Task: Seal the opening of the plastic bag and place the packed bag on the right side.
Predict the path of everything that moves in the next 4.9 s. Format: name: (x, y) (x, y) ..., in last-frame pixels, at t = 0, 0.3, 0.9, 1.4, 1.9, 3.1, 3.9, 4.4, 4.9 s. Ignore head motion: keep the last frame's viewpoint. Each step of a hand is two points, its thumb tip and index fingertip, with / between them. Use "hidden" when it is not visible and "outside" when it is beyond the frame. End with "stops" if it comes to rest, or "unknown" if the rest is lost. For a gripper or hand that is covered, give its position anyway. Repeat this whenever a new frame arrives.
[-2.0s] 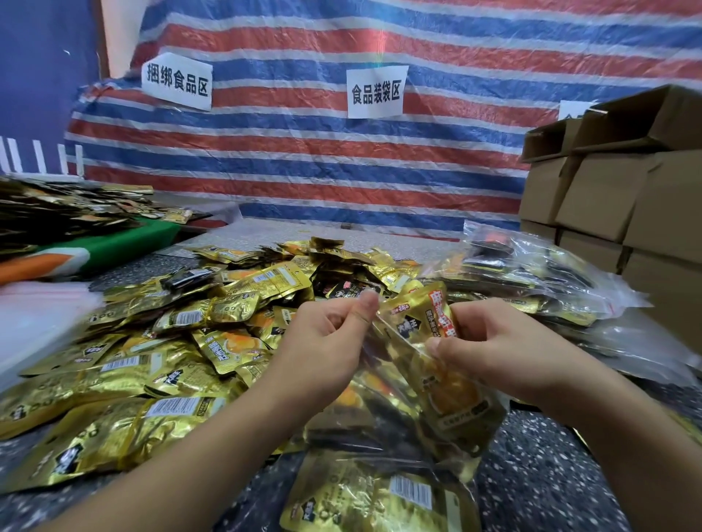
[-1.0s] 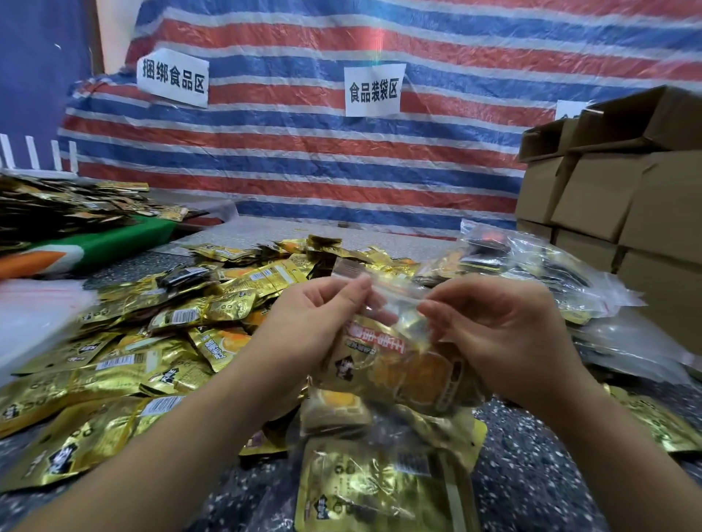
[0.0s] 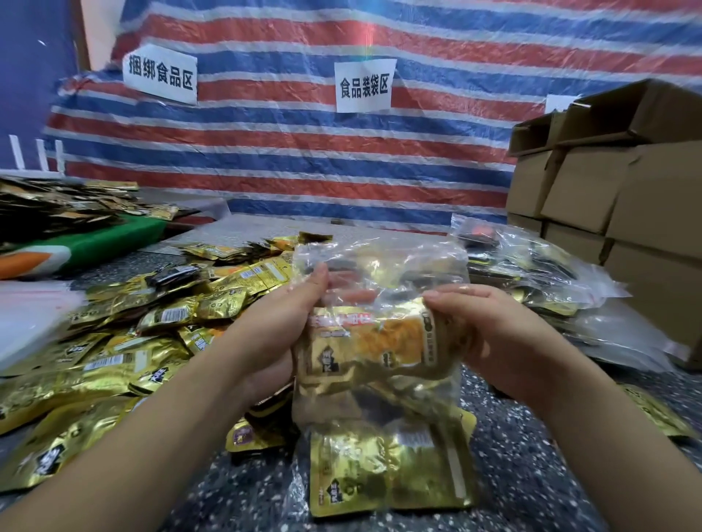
clear zip plastic bag: (381, 373) (388, 376) (386, 389) (389, 402) (388, 407) (375, 405) (383, 396) stops
gold snack packet with orange picture: (378, 343) (385, 380) (382, 396) (386, 403) (383, 404) stops
gold snack packet with barcode: (389, 466) (399, 469) (406, 476) (405, 484) (410, 484) (399, 473) (407, 478) (404, 480) (401, 477)
left hand: (326, 267)/(358, 288) (346, 306)/(366, 321) (338, 296)/(356, 314) (331, 288)/(352, 298) (340, 291)/(357, 306) (330, 291)/(342, 304) (293, 279)/(308, 302) (301, 278)/(311, 298) (306, 271)/(314, 296)
right hand: (422, 302)/(410, 314) (423, 306)/(412, 315) (413, 315)/(405, 331) (424, 316)/(417, 314) (430, 304)/(419, 307) (227, 251)/(231, 258) (305, 291)/(315, 303) (300, 288)/(316, 298) (313, 282)/(323, 293)

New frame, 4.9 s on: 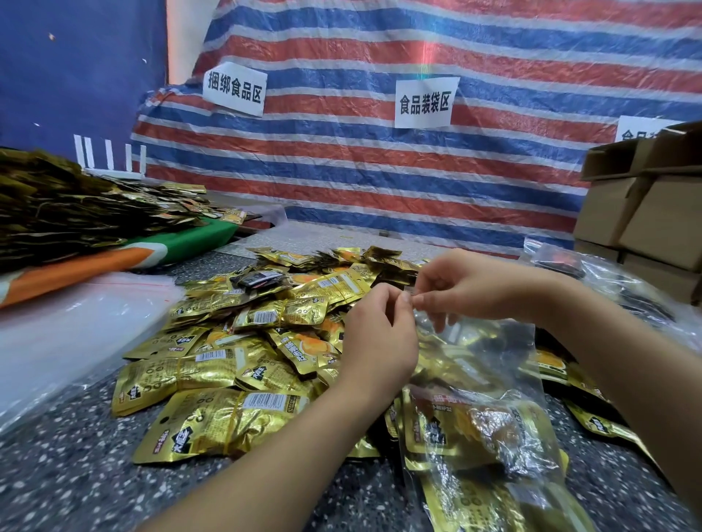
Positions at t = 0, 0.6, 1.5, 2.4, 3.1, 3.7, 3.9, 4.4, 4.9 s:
clear zip plastic bag: (477, 417) (477, 410) (476, 406) (487, 409) (502, 417) (498, 419) (498, 420) (488, 414) (499, 385)
gold snack packet with orange picture: (477, 430) (472, 427) (463, 416) (474, 420) (489, 428) (482, 429) (482, 427) (476, 422) (480, 381)
gold snack packet with barcode: (505, 507) (495, 505) (480, 505) (488, 507) (499, 512) (501, 516) (499, 515) (495, 510) (514, 476)
left hand: (404, 289)/(411, 314) (408, 269)/(424, 294) (399, 264)/(413, 286) (418, 269)/(439, 299) (439, 281)/(417, 286) (421, 288)/(444, 302) (421, 286)/(443, 302) (444, 319)/(453, 332) (429, 285)/(433, 295)
right hand: (408, 300)/(417, 311) (428, 280)/(441, 295) (522, 305)/(537, 317) (532, 302)/(548, 317) (557, 317)/(563, 329) (562, 318)/(559, 335) (536, 324)/(540, 336) (540, 314)/(513, 309) (512, 416)/(496, 394)

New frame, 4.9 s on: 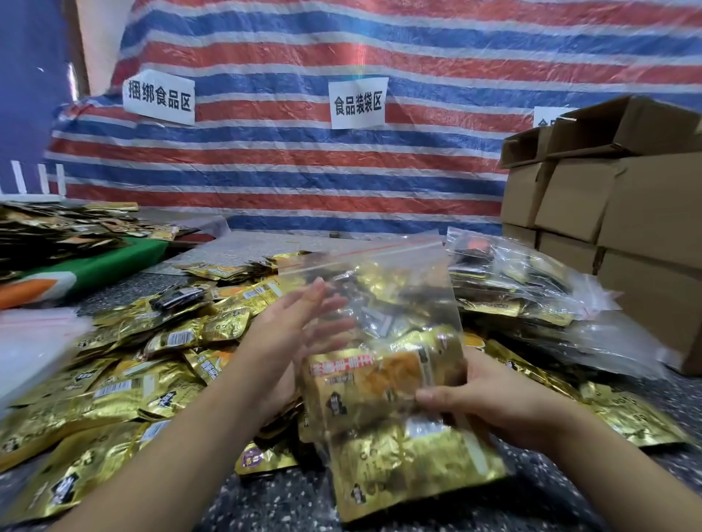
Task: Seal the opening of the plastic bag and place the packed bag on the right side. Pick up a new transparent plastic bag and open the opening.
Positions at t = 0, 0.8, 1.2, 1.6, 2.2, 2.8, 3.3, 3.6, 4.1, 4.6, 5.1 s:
clear zip plastic bag: (389, 378) (507, 265) (518, 276) stops
second clear zip plastic bag: hidden hidden hidden hidden outside outside outside outside (233, 350) (324, 349) (322, 354)
left hand: (327, 288)/(340, 296) (324, 293)/(336, 307) (328, 306)/(339, 315) (315, 287)/(331, 343) (156, 273)/(159, 283) (50, 357)/(46, 364) (47, 343)/(15, 334) (72, 305)/(71, 300) (320, 278)/(328, 312) (405, 342)/(424, 308) (410, 372)/(423, 331)
right hand: (413, 405)/(400, 385) (491, 259)/(471, 271) (443, 270)/(443, 296) (399, 316)/(391, 357) (389, 320)/(390, 383) (385, 322)/(386, 383) (384, 323)/(382, 383) (382, 324)/(380, 381) (405, 315)/(402, 359) (422, 306)/(407, 343) (410, 333)/(408, 355)

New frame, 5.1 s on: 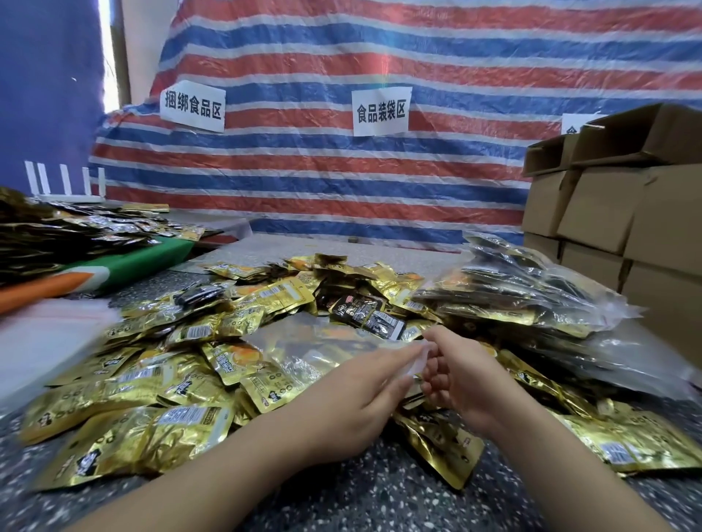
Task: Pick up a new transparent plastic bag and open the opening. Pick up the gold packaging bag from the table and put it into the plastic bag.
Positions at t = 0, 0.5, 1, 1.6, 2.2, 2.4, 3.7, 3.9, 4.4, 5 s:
second clear zip plastic bag: (324, 351) (409, 332) (432, 315) (445, 326) (438, 338) (408, 351) (420, 426) (395, 435) (397, 430) (399, 424)
gold snack packet: (214, 328) (214, 328) (214, 328) (214, 328) (214, 328) (214, 328) (214, 328) (214, 328) (206, 330) (294, 266)
left hand: (412, 376)/(428, 336) (406, 345)/(409, 334) (391, 342)/(385, 365) (410, 366)/(393, 373) (381, 349)/(376, 371) (356, 330)/(363, 347) (379, 345)/(350, 374) (376, 352)/(361, 374) unknown
right hand: (416, 337)/(413, 359) (448, 293)/(432, 302) (384, 344)/(375, 353) (385, 346)/(379, 354) (400, 335)/(419, 363) (451, 329)/(463, 353) (331, 269)/(349, 291) (270, 282)/(290, 296) (229, 314)/(262, 315) (318, 236)/(318, 231)

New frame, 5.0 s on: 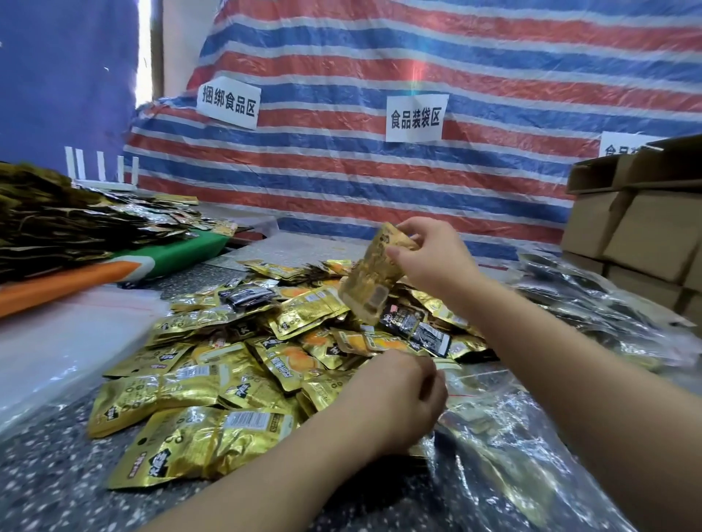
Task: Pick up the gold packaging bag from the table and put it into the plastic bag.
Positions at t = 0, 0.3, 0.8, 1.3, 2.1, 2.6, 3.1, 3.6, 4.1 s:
second clear zip plastic bag: (516, 455) (520, 450) (516, 457) (519, 467) (430, 451) (426, 464) (419, 454) (435, 431) (467, 421)
gold snack packet: (374, 273) (423, 318) (519, 296) (528, 331) (526, 351) (524, 419) (488, 411) (461, 368) (486, 440)
left hand: (446, 367)/(426, 391) (446, 369)/(424, 397) (444, 365)/(421, 395) (446, 365)/(434, 395) (451, 336)/(456, 356) (467, 347)/(450, 387) (436, 329)/(445, 360) (391, 296)/(395, 327) (409, 286)/(436, 300)
right hand: (386, 242)/(387, 238) (412, 291)/(418, 287) (516, 286)/(499, 288) (517, 334)/(512, 312) (514, 337)/(493, 327) (478, 398)/(459, 381) (465, 351)/(463, 385) (475, 337)/(461, 348) (521, 313)/(503, 319)

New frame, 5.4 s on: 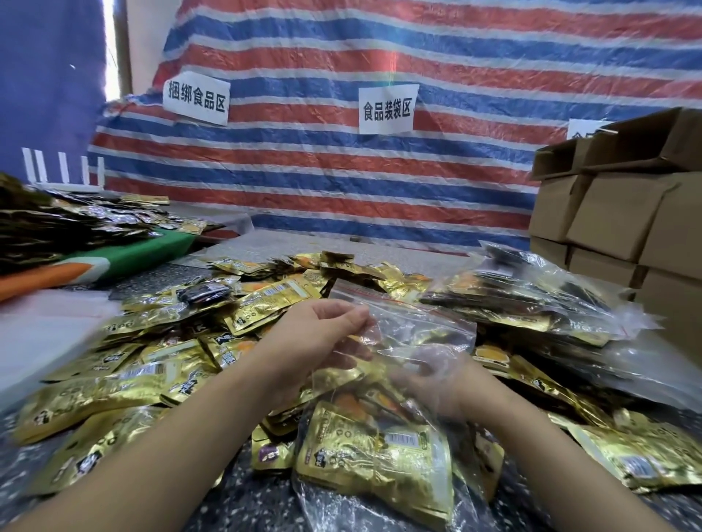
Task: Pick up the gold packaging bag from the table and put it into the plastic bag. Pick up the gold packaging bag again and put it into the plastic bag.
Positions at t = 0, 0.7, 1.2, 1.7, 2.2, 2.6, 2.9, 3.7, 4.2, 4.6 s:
second clear zip plastic bag: (389, 411) (391, 413) (385, 424) (388, 428) (388, 417) (385, 423) (385, 425) (387, 432) (392, 434) (393, 428)
gold snack packet: (375, 459) (372, 467) (372, 476) (373, 484) (372, 484) (373, 485) (374, 487) (374, 501) (376, 499) (379, 499)
gold snack packet: (404, 393) (415, 397) (464, 316) (491, 276) (466, 285) (436, 315) (426, 341) (435, 354) (426, 342) (432, 339)
left hand: (365, 315)/(373, 328) (367, 301)/(374, 329) (382, 335)/(384, 350) (387, 341)/(382, 356) (366, 305)/(371, 337) (364, 294)/(381, 334) (366, 295)/(385, 335) (370, 294)/(390, 342) (372, 292)/(396, 339) (410, 351)/(398, 338)
right hand: (381, 365)/(412, 347) (398, 387)/(412, 397) (467, 327)/(451, 328) (483, 283)/(462, 280) (458, 298)/(450, 285) (432, 325)/(425, 298) (419, 325)/(410, 326) (425, 343)/(419, 345) (420, 331)/(421, 310) (427, 328)/(418, 307)

